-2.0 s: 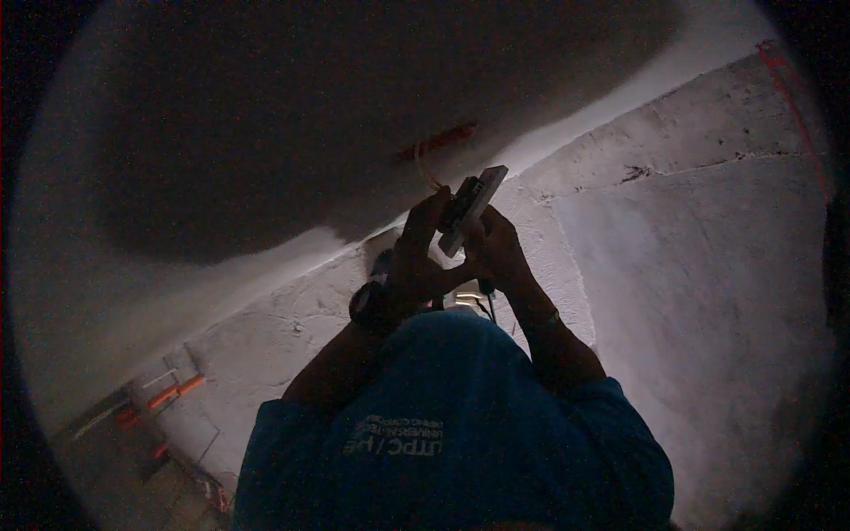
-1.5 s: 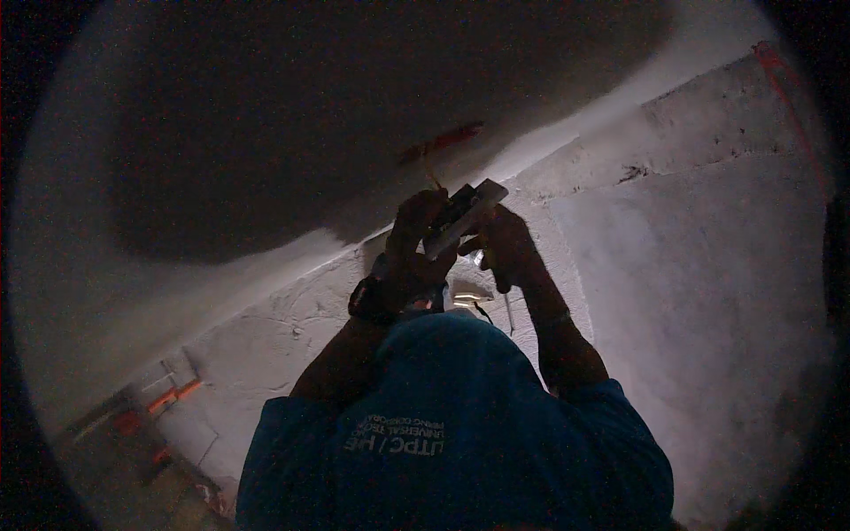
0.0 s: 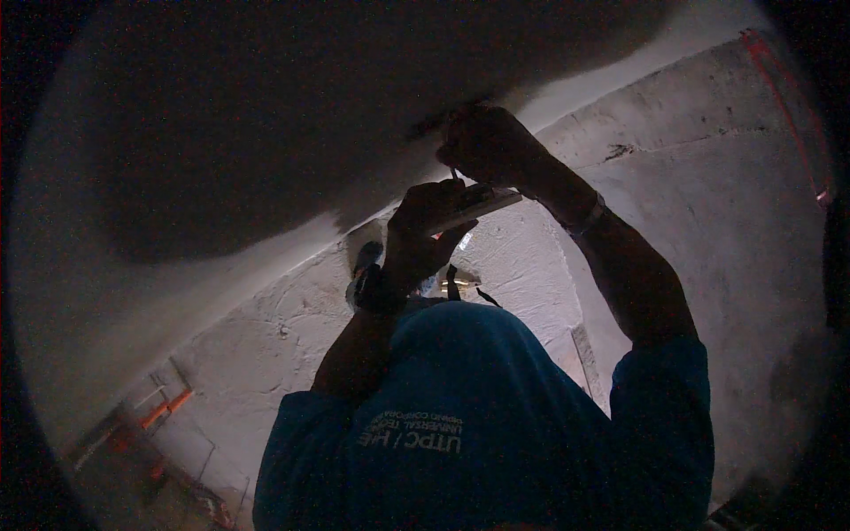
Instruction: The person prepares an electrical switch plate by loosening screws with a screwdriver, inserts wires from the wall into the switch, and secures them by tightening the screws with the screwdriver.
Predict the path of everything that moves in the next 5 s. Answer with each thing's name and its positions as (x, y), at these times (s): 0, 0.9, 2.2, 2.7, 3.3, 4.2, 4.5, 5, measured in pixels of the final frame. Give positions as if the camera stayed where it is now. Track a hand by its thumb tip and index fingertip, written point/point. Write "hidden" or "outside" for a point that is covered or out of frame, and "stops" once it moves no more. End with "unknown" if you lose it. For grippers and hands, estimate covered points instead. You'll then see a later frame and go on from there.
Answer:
white electrical switch plate: (475, 207) (446, 197) (437, 191) stops
black and yellow screwdriver: (454, 162) (450, 149) (531, 209) (530, 207) (523, 207) (501, 212) (507, 197) (507, 189)
yellow and white wires: (445, 143) (429, 149) (422, 137) stops
left hand: (473, 224)/(466, 191) (450, 213)/(447, 186) (437, 202)/(437, 176) (437, 203)/(436, 176) (438, 205)/(439, 178) (438, 205)/(440, 179) (432, 205)/(434, 180) (432, 204)/(431, 175)
right hand: (448, 154)/(451, 152) (448, 149)/(447, 143) (558, 232)/(573, 188) (554, 225)/(568, 187) (549, 229)/(560, 188) (516, 245)/(517, 190) (524, 209)/(553, 143) (517, 217)/(529, 109)

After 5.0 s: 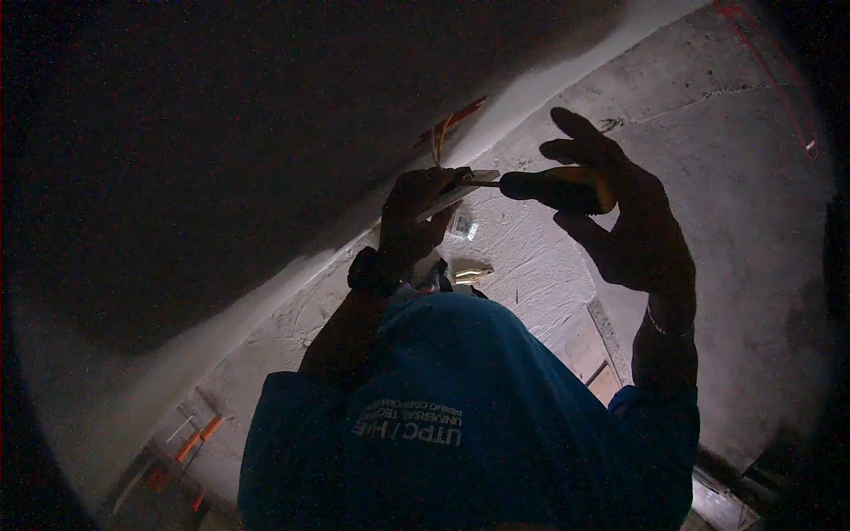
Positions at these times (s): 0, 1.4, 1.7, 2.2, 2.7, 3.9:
black and yellow screwdriver: (542, 187) (553, 203) (557, 212) (559, 215) (556, 213) (541, 213)
right hand: (551, 208)/(554, 119) (573, 216)/(598, 154) (574, 230)/(611, 160) (576, 239)/(608, 166) (574, 239)/(599, 164) (561, 240)/(592, 152)

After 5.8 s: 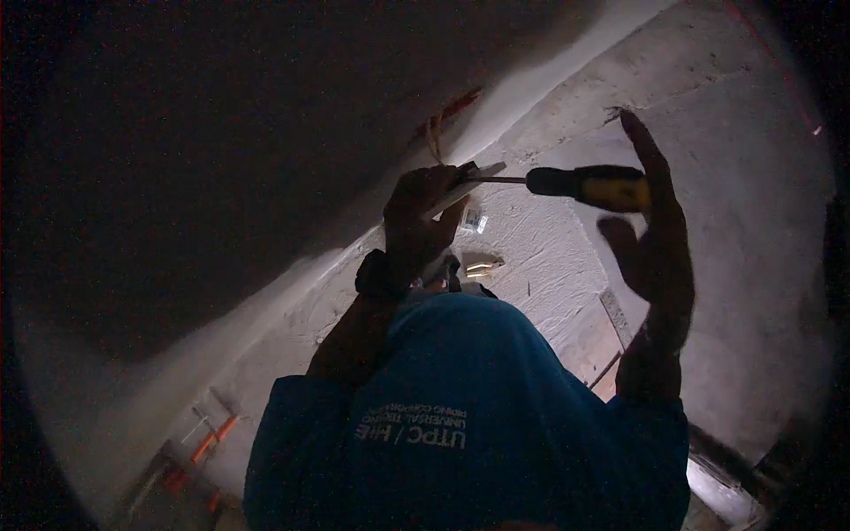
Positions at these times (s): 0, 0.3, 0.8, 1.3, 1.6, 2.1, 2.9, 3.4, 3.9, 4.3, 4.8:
black and yellow screwdriver: (567, 183) (552, 177) (589, 211) (566, 188) (573, 197) (588, 247) (565, 224) (564, 228) (574, 224) (566, 225) (571, 219)
right hand: (598, 209)/(617, 130) (596, 201)/(608, 121) (614, 252)/(619, 191) (587, 210)/(605, 126) (583, 220)/(602, 136) (635, 267)/(639, 252) (597, 249)/(617, 219) (592, 248)/(610, 219) (595, 246)/(618, 214) (585, 265)/(596, 226) (594, 248)/(614, 217)

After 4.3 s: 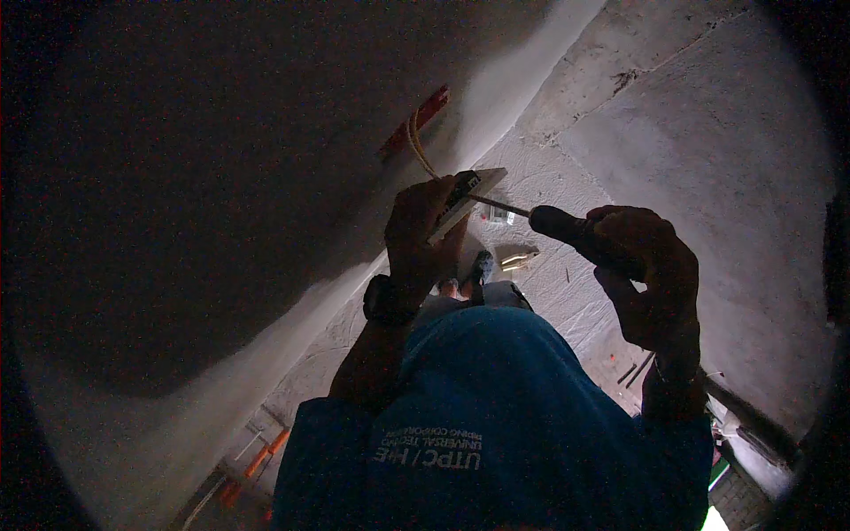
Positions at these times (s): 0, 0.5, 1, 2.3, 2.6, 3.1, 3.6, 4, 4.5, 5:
black and yellow screwdriver: (566, 228) (573, 218) (554, 224) (562, 211) (569, 215) (554, 211) (572, 210) (566, 202) (554, 201) (556, 198)
right hand: (594, 270)/(600, 226) (604, 248)/(623, 208) (595, 267)/(574, 229) (605, 247)/(597, 215) (611, 250)/(607, 203) (593, 253)/(586, 165) (589, 236)/(597, 149) (601, 230)/(605, 143) (583, 239)/(596, 142) (590, 228)/(578, 148)

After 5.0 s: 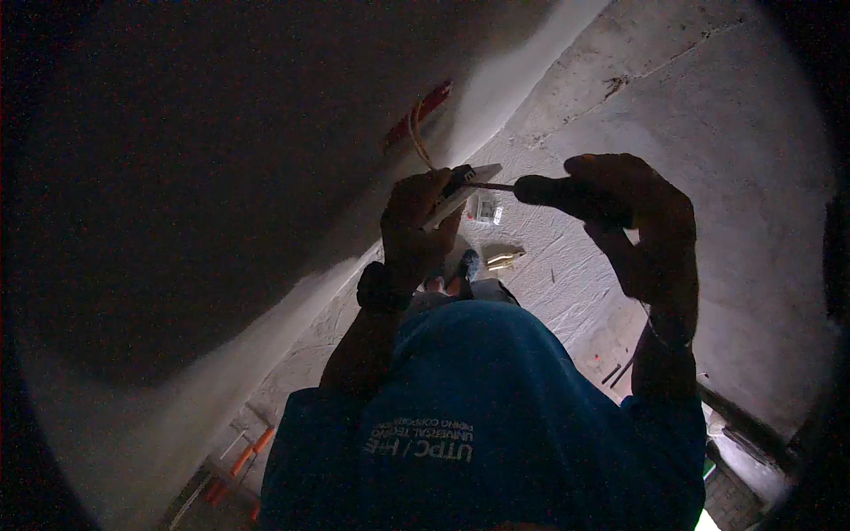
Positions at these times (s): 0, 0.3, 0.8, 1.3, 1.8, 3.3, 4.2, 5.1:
white electrical switch plate: (461, 191) (465, 187) (454, 181) (448, 181) (446, 180) (457, 165) stops
black and yellow screwdriver: (552, 192) (558, 189) (547, 180) (532, 188) (526, 183) (549, 201) (529, 205) (534, 196)
left hand: (461, 203)/(449, 174) (462, 198)/(449, 170) (454, 194)/(443, 166) (448, 190)/(439, 166) (445, 191)/(436, 164) (481, 204)/(459, 153) (466, 196)/(447, 149) (464, 198)/(447, 152)
right hand: (585, 223)/(577, 144) (605, 216)/(590, 125) (578, 203)/(572, 139) (555, 215)/(540, 190) (552, 213)/(522, 178) (573, 232)/(552, 196) (548, 246)/(530, 203) (564, 235)/(541, 189)

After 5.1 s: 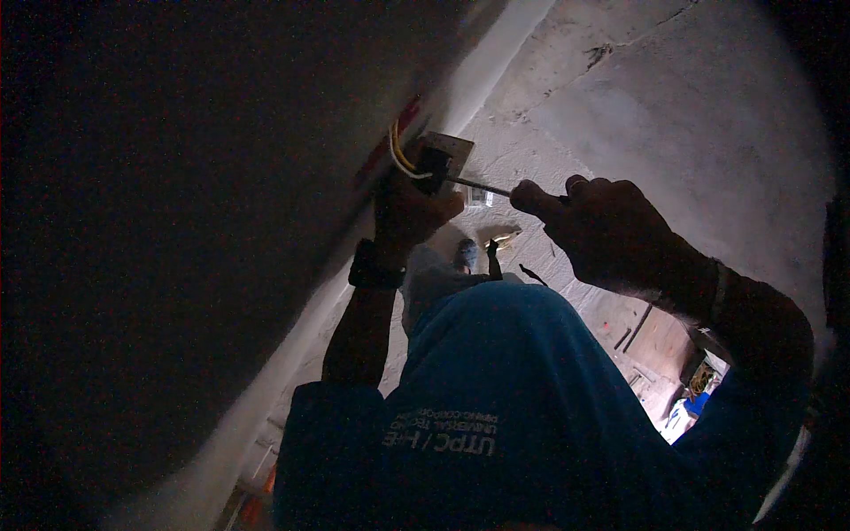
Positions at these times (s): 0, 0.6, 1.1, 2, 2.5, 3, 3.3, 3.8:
white electrical switch plate: (440, 163) (442, 163) (441, 163) (425, 176) (438, 197) (430, 193) stops
black and yellow screwdriver: (530, 199) (528, 200) (528, 204) (638, 158) (547, 337) (514, 346) (490, 395) (496, 423)
yellow and white wires: (398, 157) (397, 155) (398, 152) (373, 157) (372, 152) stops
left hand: (458, 201)/(433, 156) (460, 200)/(432, 156) (463, 195)/(433, 149) (449, 197)/(422, 174) (420, 223)/(436, 209) (398, 215)/(400, 200) (451, 273)/(453, 268) (549, 365)/(540, 355)
right hand: (564, 234)/(536, 191) (551, 236)/(535, 201) (544, 230)/(527, 207) (650, 180)/(643, 180) (543, 331)/(545, 345) (511, 351)/(509, 360) (490, 395)/(480, 408) (491, 427)/(487, 426)

